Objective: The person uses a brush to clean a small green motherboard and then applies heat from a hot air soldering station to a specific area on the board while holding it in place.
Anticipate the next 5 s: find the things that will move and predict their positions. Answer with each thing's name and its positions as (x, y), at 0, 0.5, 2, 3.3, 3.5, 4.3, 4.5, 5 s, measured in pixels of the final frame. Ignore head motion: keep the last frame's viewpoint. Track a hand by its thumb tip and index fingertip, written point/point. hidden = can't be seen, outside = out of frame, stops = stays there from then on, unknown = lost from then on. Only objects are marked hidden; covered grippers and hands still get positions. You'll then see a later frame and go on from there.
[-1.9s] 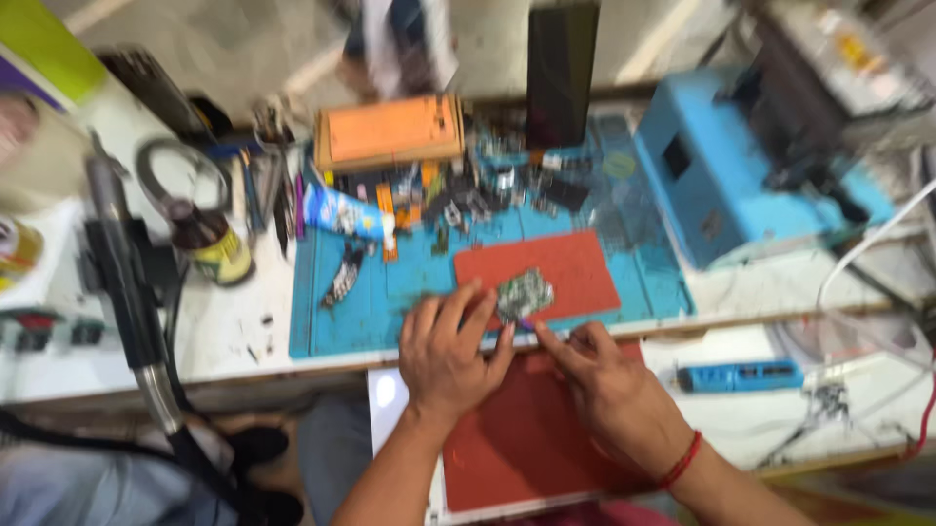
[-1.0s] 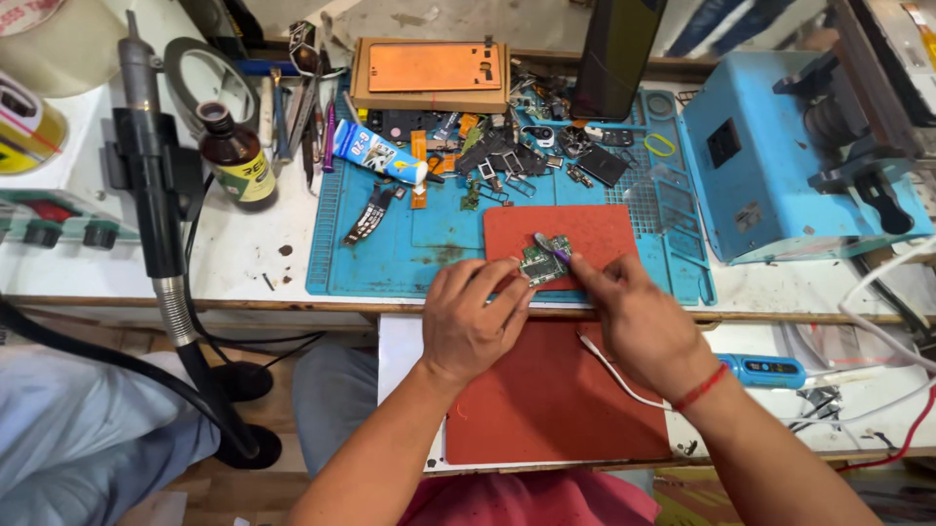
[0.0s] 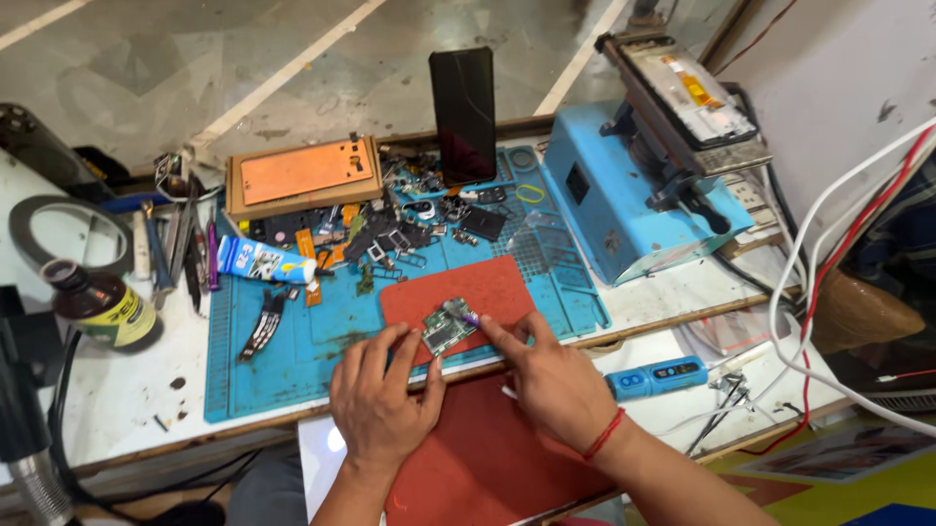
purple-handled toothbrush: (486, 323) (487, 338) (494, 323) (488, 331) (487, 338) (495, 336) (467, 356) (471, 346)
left hand: (437, 364)/(417, 333) (438, 362)/(420, 333) (439, 364)/(415, 336) (447, 359)/(420, 331) (456, 361)/(429, 331) (442, 368)/(420, 346) (446, 370)/(421, 345) (451, 368)/(419, 326)
right hand: (513, 398)/(484, 340) (508, 388)/(483, 343) (510, 388)/(485, 340) (520, 387)/(495, 344) (518, 390)/(488, 342) (507, 393)/(487, 343) (507, 389)/(475, 339) (533, 364)/(476, 329)

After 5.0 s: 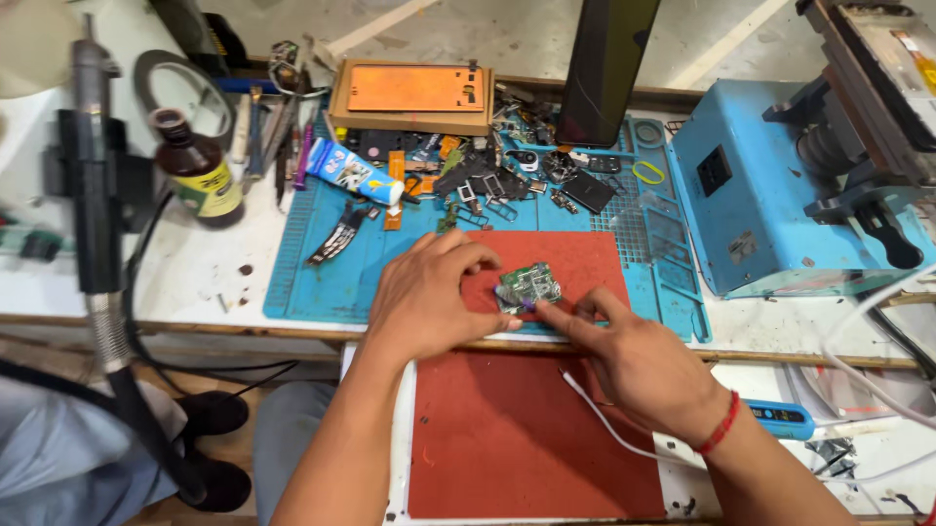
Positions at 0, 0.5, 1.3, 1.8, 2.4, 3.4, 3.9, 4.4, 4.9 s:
purple-handled toothbrush: (541, 310) (561, 305) (590, 278) (551, 313) (562, 282) (546, 285) (567, 276) (590, 289) (582, 268)
small green motherboard: (528, 288) (529, 268) (535, 263) (532, 266) (529, 269) (522, 274) (527, 269) (522, 274) (520, 274)
left hand: (516, 327)/(492, 274) (515, 308)/(503, 260) (515, 310)/(505, 258) (521, 305)/(503, 245) (520, 308)/(499, 255) (509, 313)/(492, 261) (512, 313)/(493, 250) (505, 315)/(493, 260) (506, 314)/(494, 267)
right hand: (606, 347)/(551, 293) (596, 349)/(562, 293) (613, 348)/(576, 284) (598, 361)/(565, 303) (587, 342)/(559, 282) (583, 343)/(549, 289) (592, 343)/(558, 289) (631, 350)/(581, 299) (615, 331)/(560, 276)

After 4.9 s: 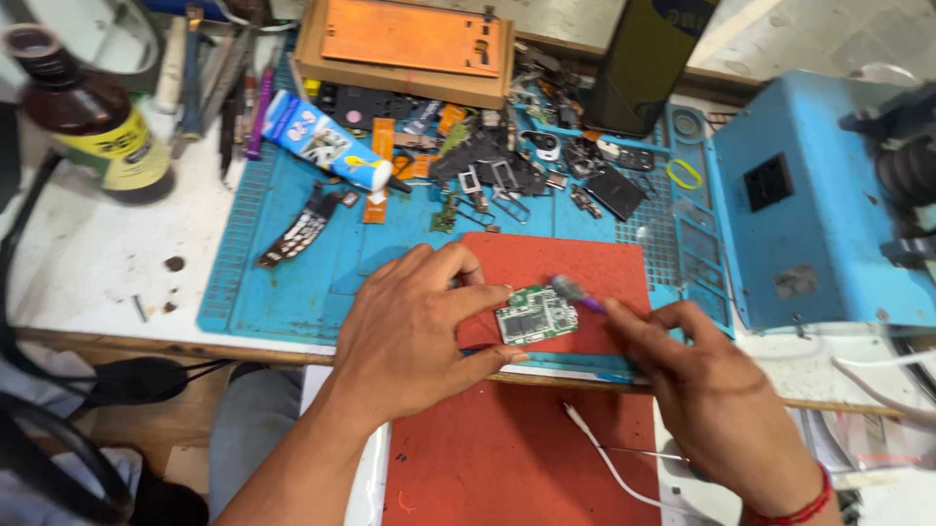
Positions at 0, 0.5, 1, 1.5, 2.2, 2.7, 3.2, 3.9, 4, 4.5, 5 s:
purple-handled toothbrush: (608, 310) (634, 298) (585, 343) (600, 320) (564, 355) (555, 360) (559, 365) (561, 367) (596, 332) (602, 318) (607, 326)
right hand: (640, 389)/(581, 318) (646, 367)/(619, 301) (604, 401)/(568, 335) (614, 397)/(582, 335) (612, 409)/(573, 342) (616, 420)/(584, 345) (608, 414)/(575, 346) (626, 412)/(592, 349) (617, 405)/(585, 342) (624, 409)/(592, 341) (633, 402)/(596, 344)

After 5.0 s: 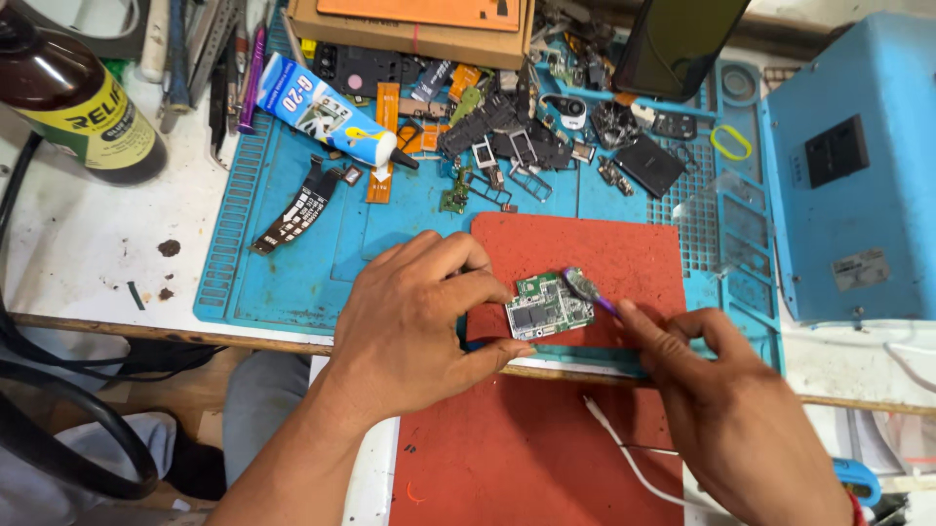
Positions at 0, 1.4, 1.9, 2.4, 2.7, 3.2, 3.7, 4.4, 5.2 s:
purple-handled toothbrush: (622, 311) (590, 315) (618, 318) (645, 317) (623, 348) (561, 368) (589, 346) (604, 334) (733, 348)
small green motherboard: (550, 304) (541, 321) (557, 303) (567, 308) (567, 314) (566, 302) (566, 302) (566, 295) (562, 336)
small red rubber mat: (575, 283) (575, 283) (575, 283) (575, 283) (575, 283) (575, 283) (575, 283) (575, 283) (582, 313)
left hand: (517, 355)/(497, 308) (525, 376)/(503, 304) (519, 386)/(513, 340) (526, 390)/(531, 350) (525, 395)/(531, 348) (528, 421)/(528, 388) (525, 305)/(516, 247) (539, 345)/(529, 283) (524, 395)/(511, 278)
right hand: (647, 394)/(609, 330) (603, 413)/(577, 320) (617, 407)/(607, 317) (622, 414)/(625, 333) (623, 423)/(619, 346) (602, 428)/(571, 358) (618, 427)/(598, 345) (607, 402)/(601, 322) (700, 407)/(737, 333)

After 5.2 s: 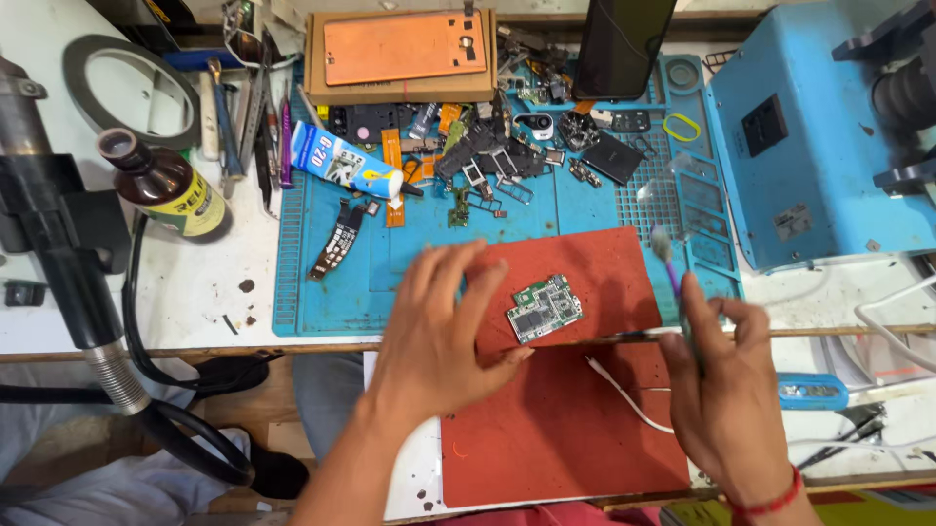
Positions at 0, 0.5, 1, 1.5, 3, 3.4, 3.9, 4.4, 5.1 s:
purple-handled toothbrush: (680, 300) (588, 313) (588, 332) (562, 354) (587, 293) (559, 340) (569, 321) (579, 299) (575, 320)
left hand: (522, 358)/(499, 270) (528, 344)/(500, 299) (531, 337)/(506, 301) (531, 338)/(506, 303) (525, 337)/(497, 317) (526, 336)/(496, 318) (525, 333)/(493, 313) (524, 335)/(494, 309) (525, 339)/(497, 303)
right hand: (663, 349)/(680, 287) (614, 389)/(575, 341) (597, 372)/(573, 304) (619, 394)/(575, 337) (599, 372)/(575, 317) (589, 370)/(556, 306) (594, 366)/(565, 300) (586, 365)/(569, 301) (591, 368)/(577, 310)

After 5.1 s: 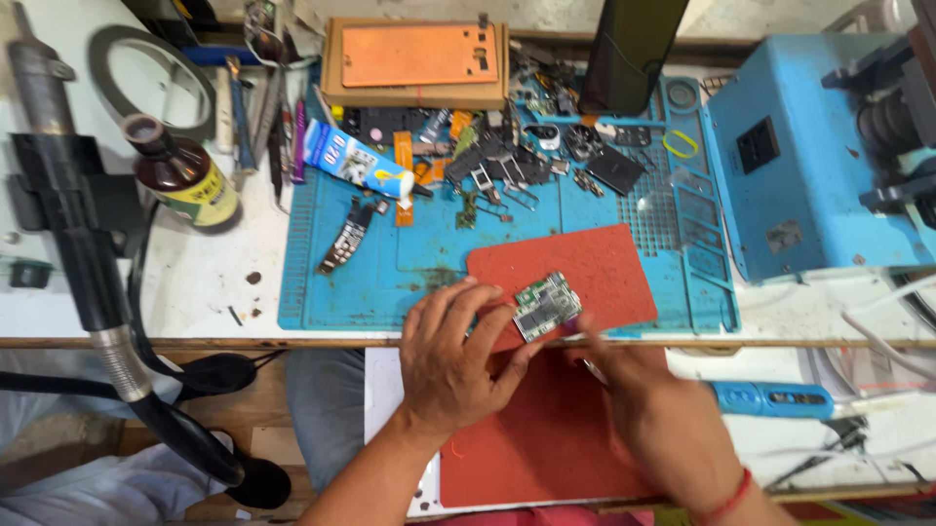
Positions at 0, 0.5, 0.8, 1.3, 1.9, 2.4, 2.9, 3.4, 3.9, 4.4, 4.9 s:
purple-handled toothbrush: (584, 327) (574, 330) (564, 340) (564, 332) (554, 344) (567, 350) (558, 347) (563, 345) (583, 321) (587, 322) (552, 338)
right hand: (598, 374)/(586, 317) (602, 373)/(587, 315) (599, 368)/(562, 304) (597, 378)/(554, 316) (600, 373)/(570, 323) (623, 396)/(580, 340) (605, 385)/(569, 323) (594, 374)/(562, 309) (604, 386)/(568, 325) (606, 391)/(575, 326) (596, 397)/(550, 334)

